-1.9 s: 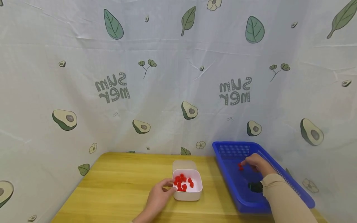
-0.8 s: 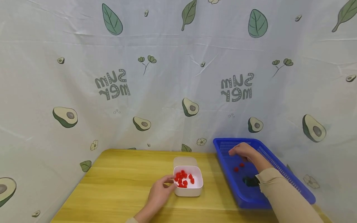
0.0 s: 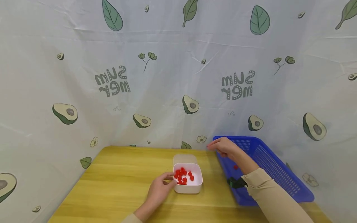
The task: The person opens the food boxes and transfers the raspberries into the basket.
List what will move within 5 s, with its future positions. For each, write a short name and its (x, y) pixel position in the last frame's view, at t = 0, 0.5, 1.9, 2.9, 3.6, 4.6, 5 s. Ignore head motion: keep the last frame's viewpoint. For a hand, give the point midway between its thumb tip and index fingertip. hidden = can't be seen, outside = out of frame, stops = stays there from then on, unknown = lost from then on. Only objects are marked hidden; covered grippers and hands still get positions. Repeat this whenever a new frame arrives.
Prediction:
right hand: (214, 149) (203, 154) (182, 177) (182, 183) (182, 183) (183, 179) (184, 173)

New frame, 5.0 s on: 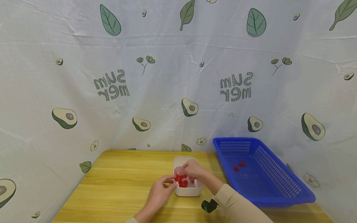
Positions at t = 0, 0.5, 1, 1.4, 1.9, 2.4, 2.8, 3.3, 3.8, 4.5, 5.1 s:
red raspberry: (178, 175) (187, 165) (200, 156) (210, 152) (223, 152) (233, 154) (240, 160) (243, 163) (245, 167) stops
right hand: (184, 176) (193, 164) (206, 155) (216, 152) (230, 152) (245, 154) (253, 158) (257, 161) (241, 159) (217, 155) (202, 165)

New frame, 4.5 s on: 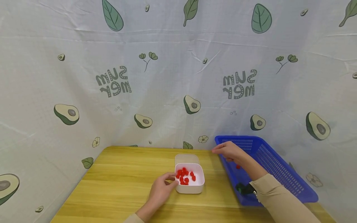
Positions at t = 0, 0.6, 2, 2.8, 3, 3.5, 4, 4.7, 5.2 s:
right hand: (219, 153) (204, 162) (189, 178) (185, 184) (185, 184) (185, 185) (186, 185) stops

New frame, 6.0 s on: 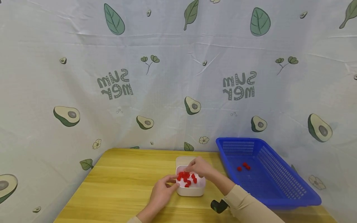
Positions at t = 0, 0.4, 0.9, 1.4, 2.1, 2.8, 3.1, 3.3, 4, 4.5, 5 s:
red raspberry: (186, 173) (195, 165) (203, 154) (217, 150) (232, 155) (242, 163) (243, 165) (242, 164) (232, 171) stops
right hand: (192, 173) (200, 166) (209, 155) (223, 150) (243, 157) (254, 163) (255, 164) (254, 163) (232, 153) (217, 149) (207, 152)

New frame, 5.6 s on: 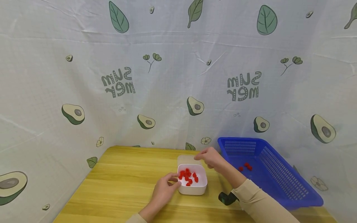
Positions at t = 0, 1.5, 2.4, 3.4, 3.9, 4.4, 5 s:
right hand: (202, 160) (191, 174) (188, 181) (191, 184) (196, 184) (197, 185) (191, 187)

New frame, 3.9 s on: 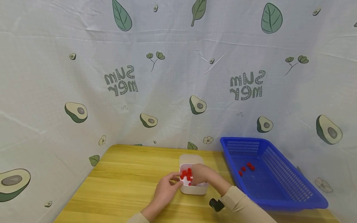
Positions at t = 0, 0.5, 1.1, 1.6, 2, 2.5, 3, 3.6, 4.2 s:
red raspberry: hidden hidden hidden hidden hidden hidden hidden (183, 177) (190, 166)
right hand: (198, 184) (199, 185) (193, 186) (190, 184) (188, 184) (187, 184) (188, 184) (190, 181) (196, 169)

